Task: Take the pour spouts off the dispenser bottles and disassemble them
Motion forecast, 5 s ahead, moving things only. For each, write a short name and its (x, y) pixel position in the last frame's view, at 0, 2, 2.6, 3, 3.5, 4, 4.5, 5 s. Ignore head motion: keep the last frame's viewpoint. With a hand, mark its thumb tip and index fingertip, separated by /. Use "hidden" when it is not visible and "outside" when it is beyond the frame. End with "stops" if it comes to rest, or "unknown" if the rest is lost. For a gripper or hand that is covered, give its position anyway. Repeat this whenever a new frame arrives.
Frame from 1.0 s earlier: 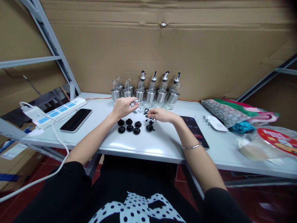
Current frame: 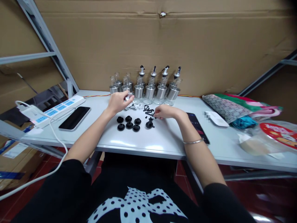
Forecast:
silver metal pour spout: (128, 97) hidden (139, 99) (130, 96) (121, 97) (123, 107) (136, 108) (128, 100)
round black spout stopper: (149, 125) (140, 98) (136, 109) (133, 116) stops
black plastic spout lever: hidden hidden hidden hidden (125, 111) (124, 111) (142, 106) (160, 104)
right hand: (156, 116)/(156, 117) (138, 107)/(138, 109) (141, 104)/(141, 103) (152, 100)/(154, 97) (148, 101)/(148, 100) (151, 98)/(151, 97) (143, 106)/(143, 102) (161, 102)/(160, 102)

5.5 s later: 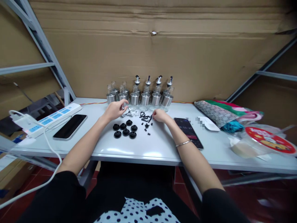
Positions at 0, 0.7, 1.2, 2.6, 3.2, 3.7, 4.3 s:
right hand: (155, 117)/(153, 118) (153, 116)/(151, 116) (150, 116)/(148, 116) (144, 114)/(140, 114) (151, 115)/(145, 116) stops

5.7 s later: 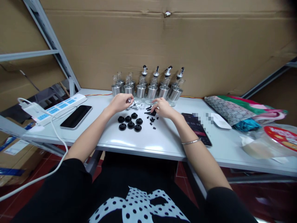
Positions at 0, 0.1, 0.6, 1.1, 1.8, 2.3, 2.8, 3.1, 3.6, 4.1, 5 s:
right hand: (155, 109)/(150, 112) (154, 111)/(150, 113) (151, 114)/(150, 115) (154, 109)/(153, 110) (159, 112)/(154, 107) (154, 109)/(151, 107) (150, 109)/(149, 110) (150, 113)/(148, 113) (152, 114)/(149, 114) (158, 115)/(158, 119) (155, 120)/(150, 119)

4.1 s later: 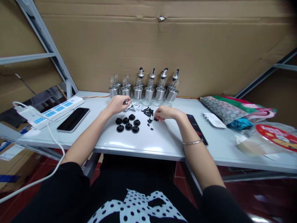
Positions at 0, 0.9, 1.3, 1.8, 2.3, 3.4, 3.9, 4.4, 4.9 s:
silver metal pour spout: (126, 102) (127, 102) (127, 102) (127, 102) (127, 102) (145, 117) (149, 118) (150, 118) (150, 121)
left hand: (129, 102)/(130, 103) (130, 102)/(130, 104) (130, 102)/(130, 104) (130, 102)/(130, 103) (130, 102)/(130, 103) (141, 121)/(146, 122) (146, 120)/(148, 121) (147, 120)/(149, 120) (148, 126)/(151, 125)
right hand: (155, 116)/(155, 120) (152, 121)/(148, 120) (151, 122)/(147, 121) (152, 119)/(149, 119) (160, 118)/(157, 119) (158, 115)/(155, 118) (159, 122)/(157, 121) (161, 120)/(157, 120) (154, 125)/(152, 125)

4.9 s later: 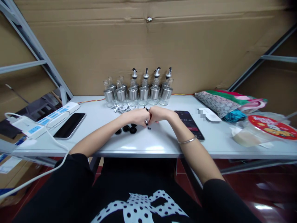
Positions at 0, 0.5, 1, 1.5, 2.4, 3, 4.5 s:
silver metal pour spout: (147, 121) (146, 123) (146, 125) (146, 125) (147, 127) (143, 118) (143, 119)
left hand: (145, 126)/(148, 125) (144, 125)/(146, 125) (144, 126)/(145, 127) (145, 124)/(148, 126) (145, 125)/(153, 129) (143, 121)/(146, 123) (143, 121)/(145, 119)
right hand: (151, 124)/(150, 124) (150, 126)/(149, 126) (151, 127)/(150, 127) (158, 121)/(158, 121) (156, 123)/(153, 124) (158, 123)/(153, 125) (153, 119)/(151, 120)

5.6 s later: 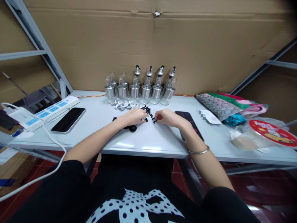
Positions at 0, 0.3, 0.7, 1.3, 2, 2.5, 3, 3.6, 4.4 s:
silver metal pour spout: (143, 119) (143, 119) (143, 119) (143, 119) (144, 119) (144, 120) (142, 111) (128, 102) (134, 104)
bunch of small black spout caps: (155, 121) (154, 121) (152, 121) (151, 122) (148, 123) stops
left hand: (144, 120)/(148, 118) (143, 120)/(144, 119) (143, 119)/(144, 120) (144, 122)/(145, 122) (145, 126)/(145, 123) (145, 125)/(146, 121) (148, 113)/(147, 113) (124, 93)/(131, 92) (140, 109)/(140, 101)
right hand: (160, 121)/(156, 121) (160, 115)/(151, 113) (156, 118)/(148, 120) (154, 127)/(150, 122) (152, 125)/(148, 123) (153, 124)/(149, 123) unknown

